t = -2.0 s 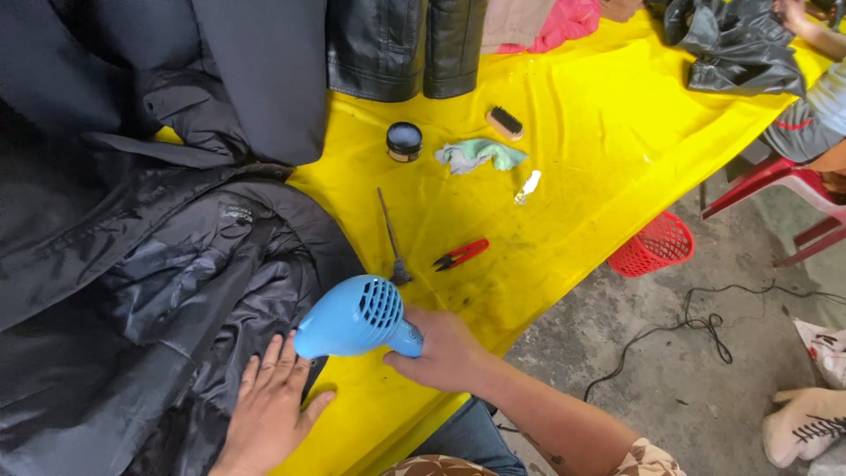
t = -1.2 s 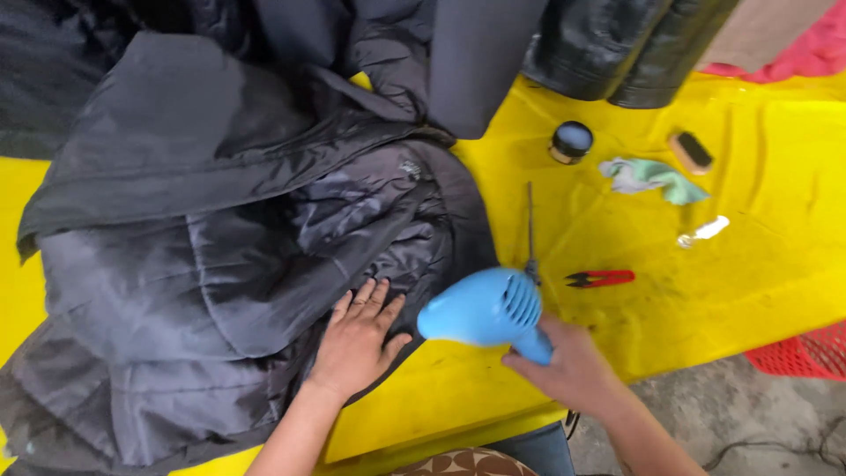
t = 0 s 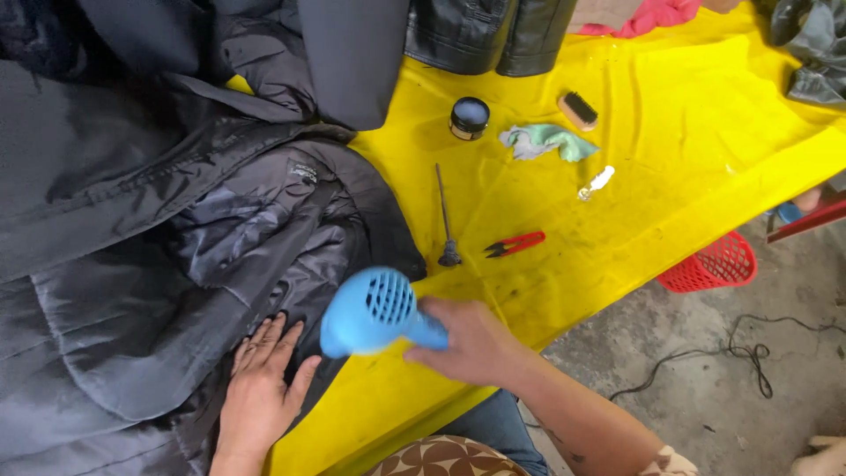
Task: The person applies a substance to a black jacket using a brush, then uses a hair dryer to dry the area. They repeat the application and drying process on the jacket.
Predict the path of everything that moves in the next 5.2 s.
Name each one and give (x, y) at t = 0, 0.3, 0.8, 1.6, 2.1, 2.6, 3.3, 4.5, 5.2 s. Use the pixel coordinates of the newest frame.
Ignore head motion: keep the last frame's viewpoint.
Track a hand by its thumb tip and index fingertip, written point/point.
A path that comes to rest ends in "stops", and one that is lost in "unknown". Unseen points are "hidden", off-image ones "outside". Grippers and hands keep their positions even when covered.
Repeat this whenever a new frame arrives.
blue hair dryer: (373, 315) (362, 319) (383, 269) (406, 252) (419, 258) (417, 198) (419, 242) (398, 265) (410, 259)
left hand: (316, 361)/(299, 324) (310, 361)/(299, 325) (308, 362)/(296, 326) (295, 368)/(274, 329) (301, 365)/(292, 336) (302, 365)/(294, 338) (305, 365)/(294, 336) (305, 371)/(283, 331) (307, 373)/(273, 328)
right hand: (408, 351)/(412, 321) (397, 355)/(408, 330) (407, 323)/(413, 295) (422, 304)/(432, 268) (440, 303)/(450, 277) (425, 251)/(447, 239) (437, 285)/(451, 259) (422, 314)/(430, 282) (431, 311)/(441, 283)

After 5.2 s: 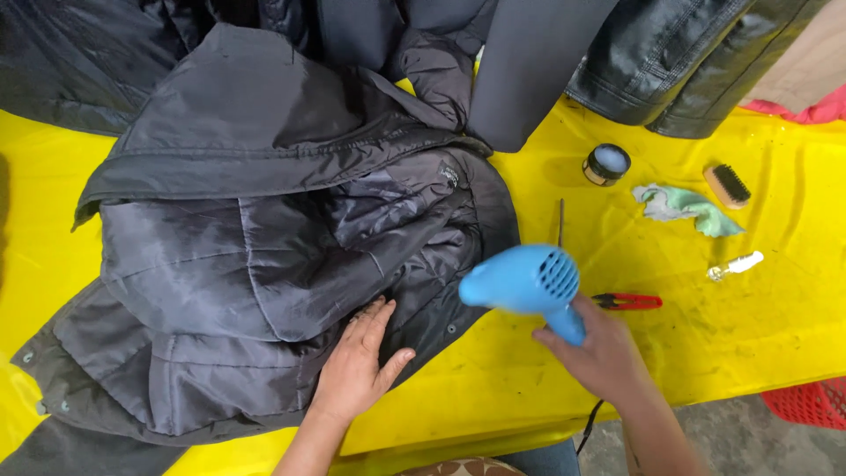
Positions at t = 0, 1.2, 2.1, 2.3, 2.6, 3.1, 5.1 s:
blue hair dryer: (529, 282) (566, 278) (575, 246) (546, 271) (507, 314) (476, 347) hidden
left hand: (411, 353)/(392, 303) (464, 327)/(454, 274) (407, 351)/(406, 339) (396, 356)/(398, 341) (380, 383)/(387, 328) (383, 373)/(383, 346) (20, 449)/(3, 428)
right hand: (538, 337)/(551, 314) (568, 327)/(586, 314) (560, 296)/(585, 273) (545, 320)/(560, 296) (515, 372)/(529, 341) (499, 400)/(504, 363) (499, 327)/(532, 271)

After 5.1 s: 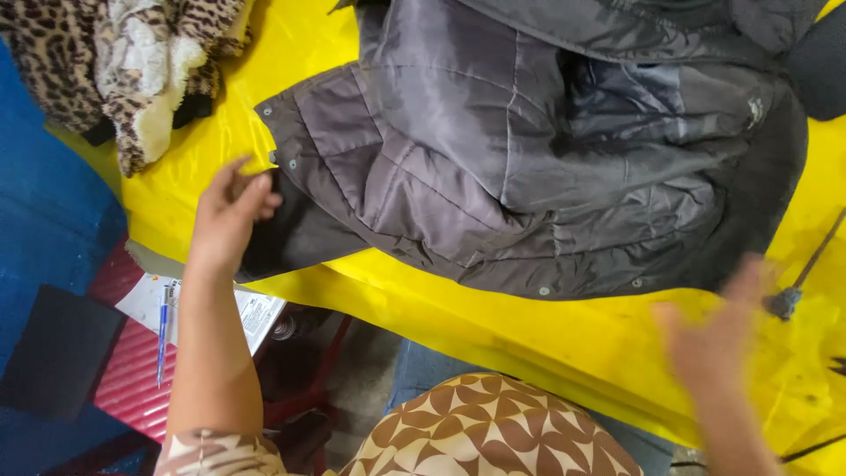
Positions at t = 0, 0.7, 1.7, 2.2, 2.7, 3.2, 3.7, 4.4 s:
black padded jacket with gray lining: (545, 126) (575, 135) (565, 68) (562, 54) (534, 81) (542, 88) stops
left hand: (266, 179)/(254, 157) (355, 127)/(356, 133) (416, 60)/(418, 68) (395, 136)/(391, 123) (309, 196)/(311, 208) (481, 248)/(478, 218) (578, 272)/(582, 223) (606, 267)/(608, 224)
right hand: (674, 305)/(767, 269) (633, 226)/(692, 188) (527, 138)/(563, 78) (538, 105)/(577, 52) (552, 175)/(585, 89) (577, 238)/(618, 186) (620, 259)/(658, 208) (600, 267)/(638, 219)

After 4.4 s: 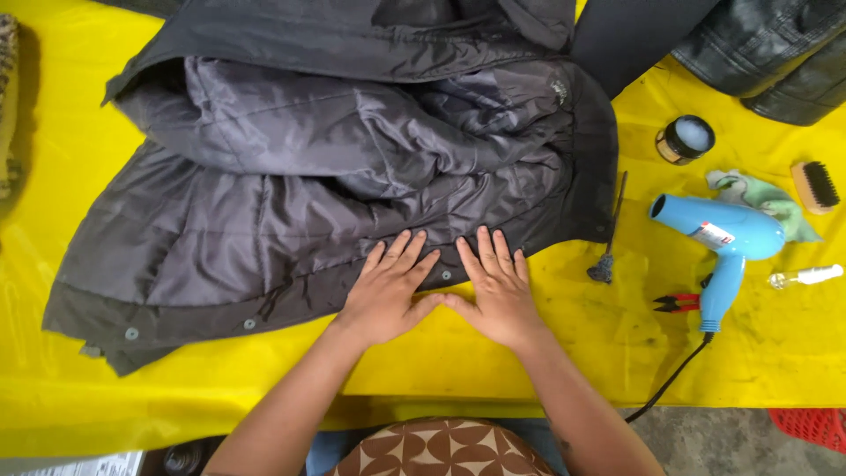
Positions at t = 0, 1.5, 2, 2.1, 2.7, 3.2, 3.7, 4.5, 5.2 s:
thin applicator stick with gray tip: (613, 229) (681, 217) (798, 217) (833, 195) (729, 118) (730, 101) (721, 99) (705, 84) (803, 113)
left hand: (443, 297)/(436, 254) (426, 287)/(432, 254) (432, 284)/(433, 251) (432, 284)/(433, 251) (430, 285)/(431, 253) (428, 287)/(429, 253) (429, 286)/(430, 252) stops
right hand: (441, 296)/(461, 240) (741, 242)/(729, 231) (787, 239)/(767, 215) (776, 213)/(773, 195) (712, 119)/(711, 120) (692, 119)/(702, 124) (684, 115)/(704, 118) (680, 107)/(695, 109) (711, 114)/(712, 104)

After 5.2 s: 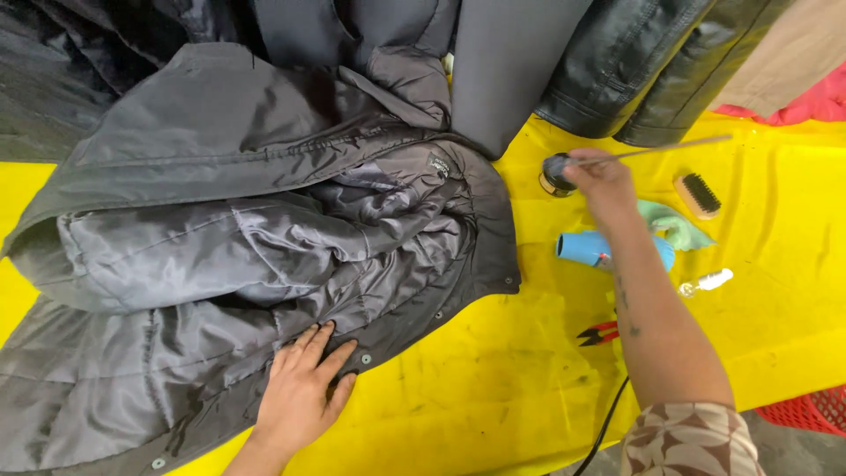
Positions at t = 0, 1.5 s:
thin applicator stick with gray tip: (641, 152) (512, 272)
left hand: (353, 378)/(354, 344) (459, 338)/(456, 310)
right hand: (564, 168)/(564, 159) (466, 272)/(471, 261)

